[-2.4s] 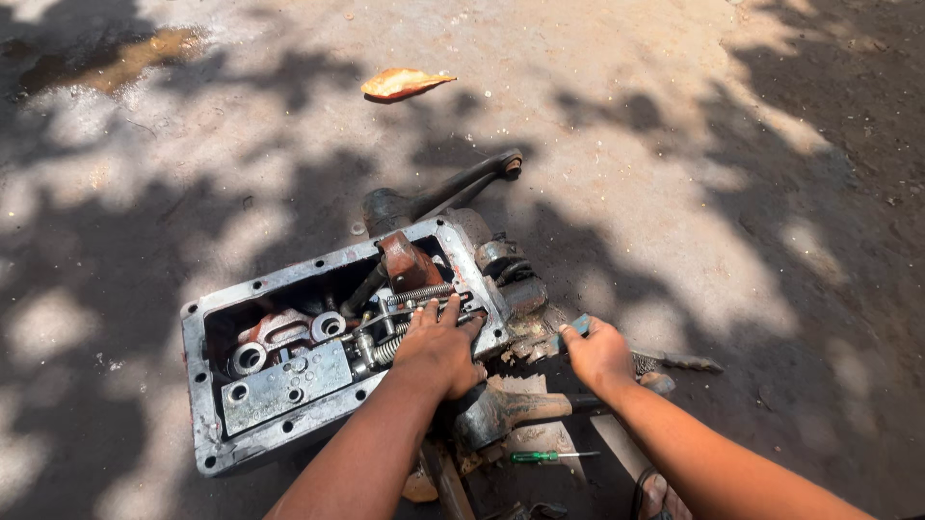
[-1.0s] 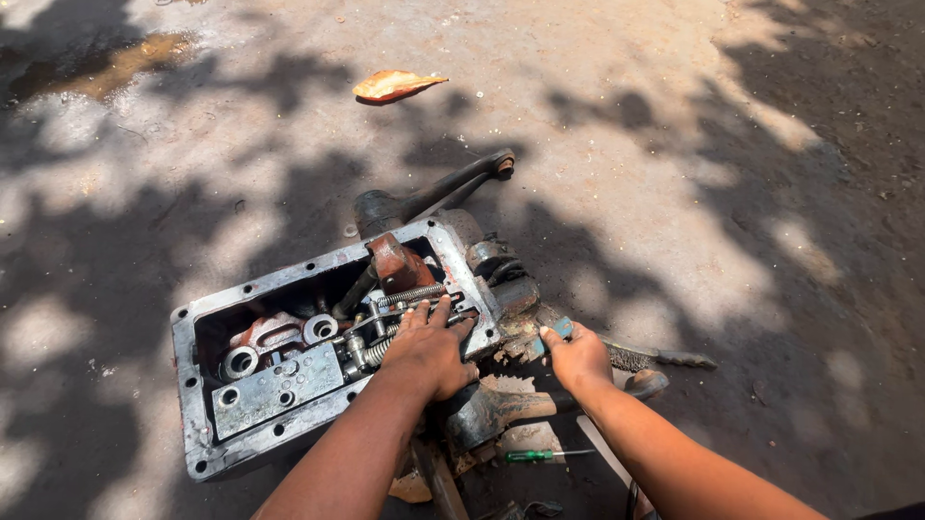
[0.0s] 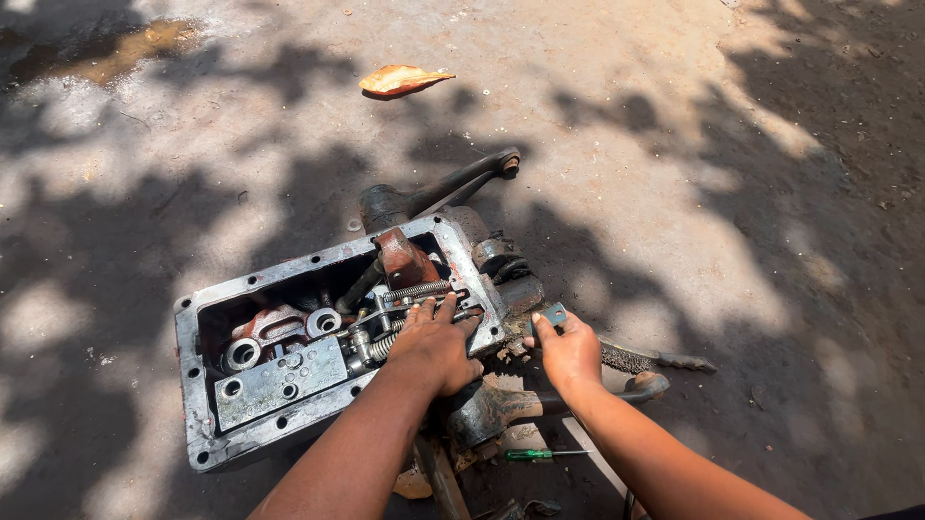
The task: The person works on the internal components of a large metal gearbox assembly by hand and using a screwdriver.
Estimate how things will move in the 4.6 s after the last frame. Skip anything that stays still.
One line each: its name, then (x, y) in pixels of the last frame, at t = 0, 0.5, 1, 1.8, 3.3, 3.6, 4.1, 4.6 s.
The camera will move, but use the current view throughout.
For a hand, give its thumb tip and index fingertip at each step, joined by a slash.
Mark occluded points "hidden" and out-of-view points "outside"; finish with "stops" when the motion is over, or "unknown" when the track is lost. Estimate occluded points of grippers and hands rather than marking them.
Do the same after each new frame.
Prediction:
flat blue-grey metal scraper blade: (549, 319) (538, 335) (529, 336) (525, 308) (506, 299) (553, 285) (522, 266) (504, 269)
left hand: (481, 368)/(475, 316) (484, 370)/(478, 314) (487, 375)/(489, 321) (475, 357)/(469, 300) (485, 349)/(472, 292) (485, 349)/(471, 293) (485, 339)/(470, 286) (485, 336)/(470, 286)
right hand: (535, 316)/(534, 320) (539, 337)/(539, 339) (529, 339)/(538, 330) (528, 325)/(520, 309) (514, 313)/(514, 303) (546, 305)/(552, 281) (527, 281)/(531, 268) (508, 285)/(510, 271)

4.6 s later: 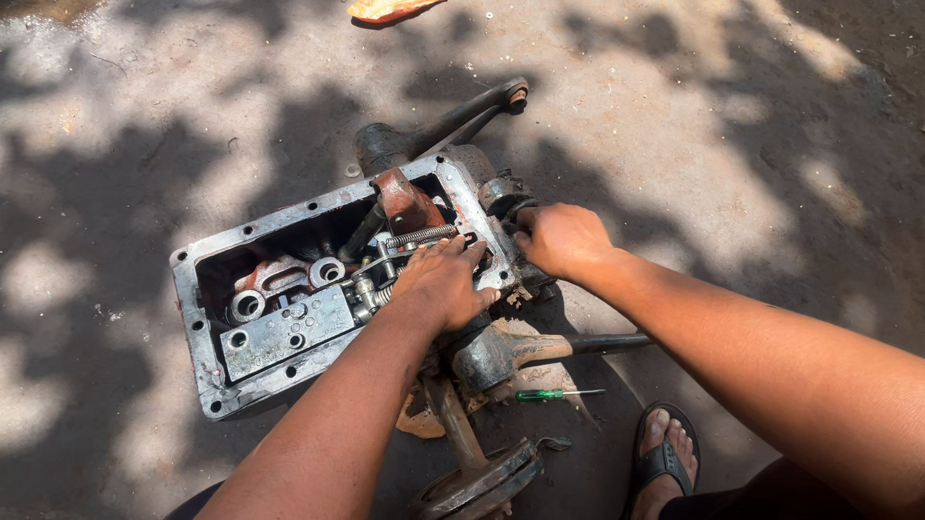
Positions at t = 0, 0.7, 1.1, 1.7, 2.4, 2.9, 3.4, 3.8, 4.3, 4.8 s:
flat blue-grey metal scraper blade: (515, 224) (540, 217) (529, 220) (538, 215) (537, 217) (535, 227) (524, 241) (519, 232) (511, 221) (515, 213)
left hand: (496, 293)/(479, 242) (496, 295)/(482, 241) (494, 293)/(478, 242) (494, 295)/(478, 242) (492, 295)/(475, 244) (485, 298)/(468, 249) (468, 301)/(459, 252) (469, 298)/(457, 252) (473, 296)/(459, 254) (477, 298)/(464, 257)
right hand: (519, 240)/(522, 227) (542, 238)/(547, 223) (540, 236)/(535, 222) (527, 236)/(542, 228) (526, 235)/(542, 231) (524, 245)/(540, 236) (520, 260)/(524, 236) (509, 256)/(519, 236) (502, 246)/(513, 237) (510, 229)/(515, 228)

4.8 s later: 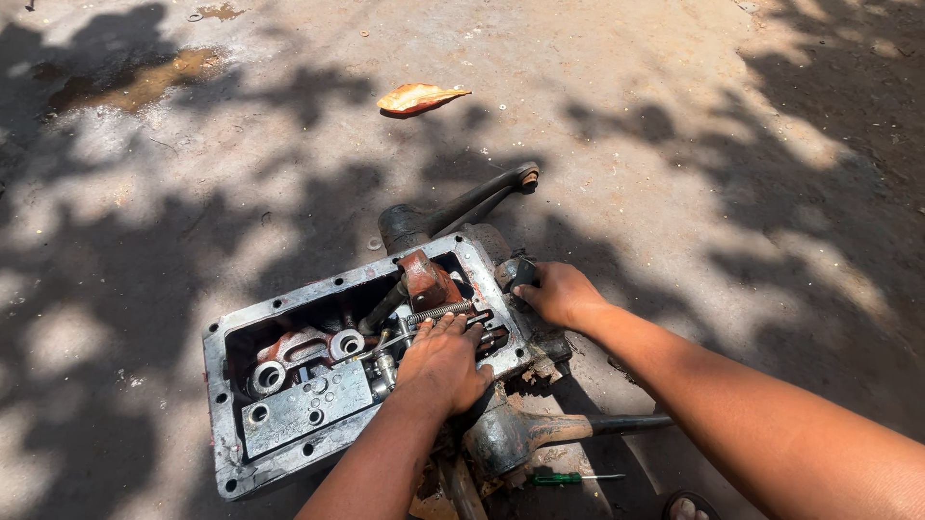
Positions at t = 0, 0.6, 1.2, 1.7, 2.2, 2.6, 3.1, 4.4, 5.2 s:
flat blue-grey metal scraper blade: (522, 276) (527, 300) (525, 289) (534, 318) (535, 320) (547, 283) (563, 280) (539, 251) (514, 274)
left hand: (488, 366)/(473, 322) (492, 363)/(474, 321) (494, 361)/(472, 322) (490, 364)/(474, 318) (507, 373)/(497, 316) (533, 382)/(509, 329) (508, 365)/(479, 309) (499, 368)/(477, 321) (497, 337)/(468, 304)
right hand: (517, 293)/(521, 290) (527, 321)/(534, 312) (520, 306)/(524, 294) (534, 341)/(544, 334) (536, 340)/(544, 333) (536, 293)/(541, 288) (555, 287)/(558, 277) (533, 259)/(537, 264) (505, 281)/(507, 290)

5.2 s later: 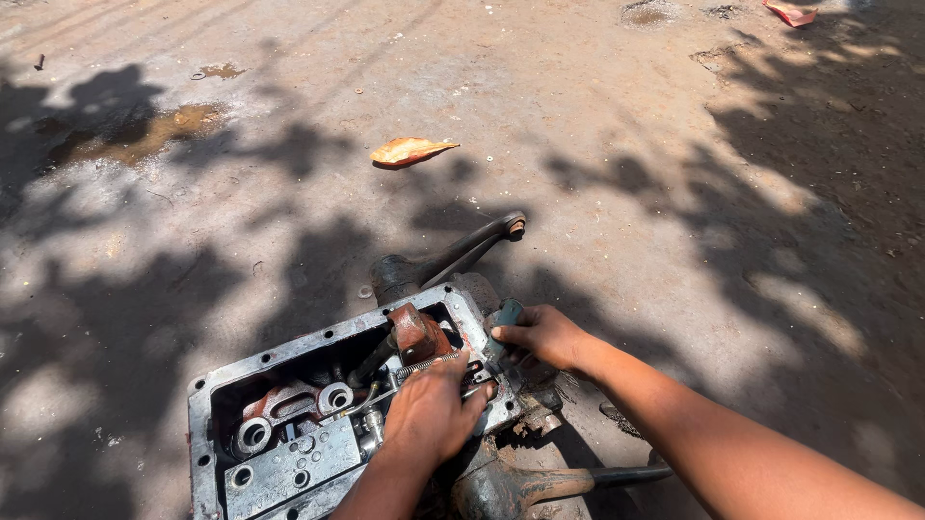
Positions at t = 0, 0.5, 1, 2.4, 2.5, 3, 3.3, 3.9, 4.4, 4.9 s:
flat blue-grey metal scraper blade: (506, 321) (505, 330) (530, 340) (554, 381) (562, 384) (535, 365) (538, 363) (523, 423) (492, 416) (521, 418)
left hand: (490, 390)/(460, 353) (488, 357)/(495, 372) (516, 370)/(524, 374) (518, 486)/(507, 455) (511, 480)/(496, 462) (498, 459)/(475, 455) (467, 456)/(445, 452) (459, 467)/(433, 454) (456, 469)/(434, 456) (450, 487)/(425, 476)
right hand: (497, 328)/(500, 337) (499, 339)/(502, 349) (530, 338)/(522, 345) (539, 384)/(542, 388) (545, 391)/(558, 398) (528, 376)/(551, 374) (533, 384)/(548, 382) (514, 428)/(521, 412) (480, 433)/(489, 409) (507, 436)/(527, 424)

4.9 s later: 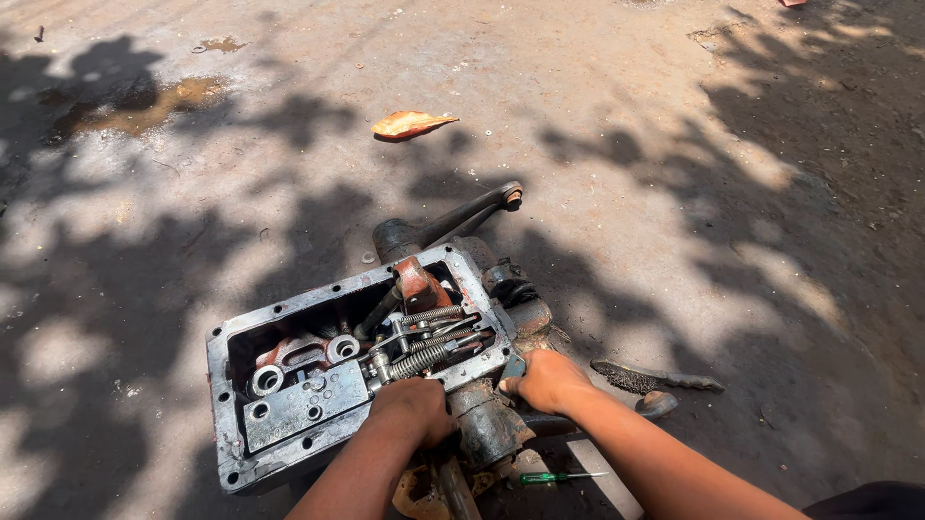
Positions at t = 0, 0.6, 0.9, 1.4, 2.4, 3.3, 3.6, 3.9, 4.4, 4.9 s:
flat blue-grey metal scraper blade: (513, 370) (503, 372) (481, 374) (457, 390) (466, 406) (445, 410) (438, 411) (449, 450) (455, 441) (349, 435)
green-handled screwdriver: (554, 477) (554, 477) (554, 477) (554, 477) (568, 455) (447, 306) (467, 363) (472, 407) (469, 395) (472, 408)
left hand: (449, 426)/(426, 419) (425, 412)/(415, 407) (406, 427)/(404, 419) (447, 416)/(427, 403) (458, 435)/(449, 425) (406, 379)/(397, 371) (412, 428)/(398, 414) (424, 466)/(412, 452) (430, 455)/(420, 442) (336, 432)/(321, 429)
right hand: (501, 385)/(518, 376) (487, 384)/(497, 381) (471, 388)/(481, 386) (447, 412)/(447, 421) (576, 488)/(563, 460) (444, 331)/(444, 289) (466, 391)/(461, 351) (471, 442)/(460, 399) (472, 429)/(463, 397) (475, 439)/(467, 404)

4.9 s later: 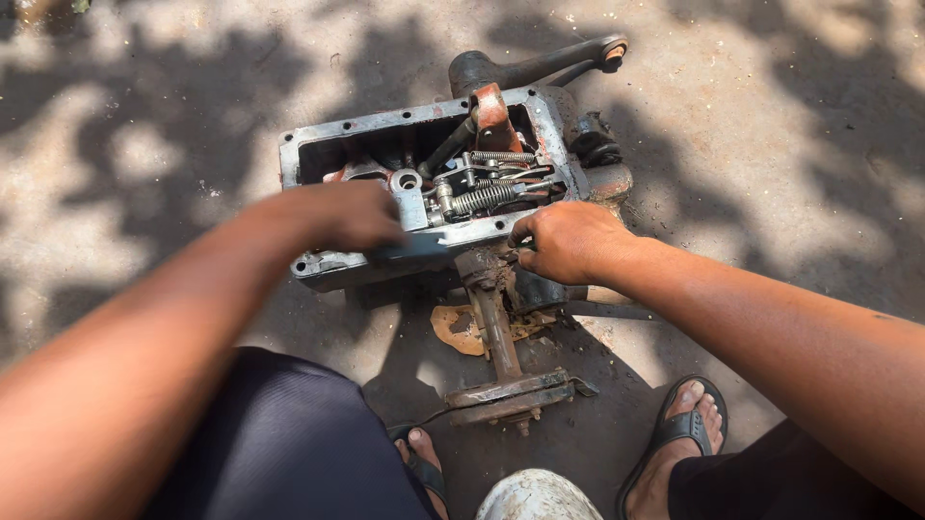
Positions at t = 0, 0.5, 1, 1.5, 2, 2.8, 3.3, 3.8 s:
flat blue-grey metal scraper blade: (409, 247) hidden hidden hidden hidden hidden (458, 247) hidden
green-handled screwdriver: (522, 243) (520, 242) hidden hidden hidden hidden (497, 233) (506, 221)
left hand: (399, 239)/(386, 240) (315, 241)/(324, 260) (277, 228)/(291, 247) (238, 243)/(257, 258) (248, 210)/(268, 226) (245, 188)/(267, 202) (453, 243)/(433, 245) (491, 253)/(475, 252)
right hand: (522, 264)/(518, 239) (519, 263)/(515, 240) (492, 276)/(488, 257) (515, 275)/(507, 256) (502, 268)/(507, 260) (504, 266)/(501, 255) (493, 248)/(497, 228) (495, 236)/(506, 230)

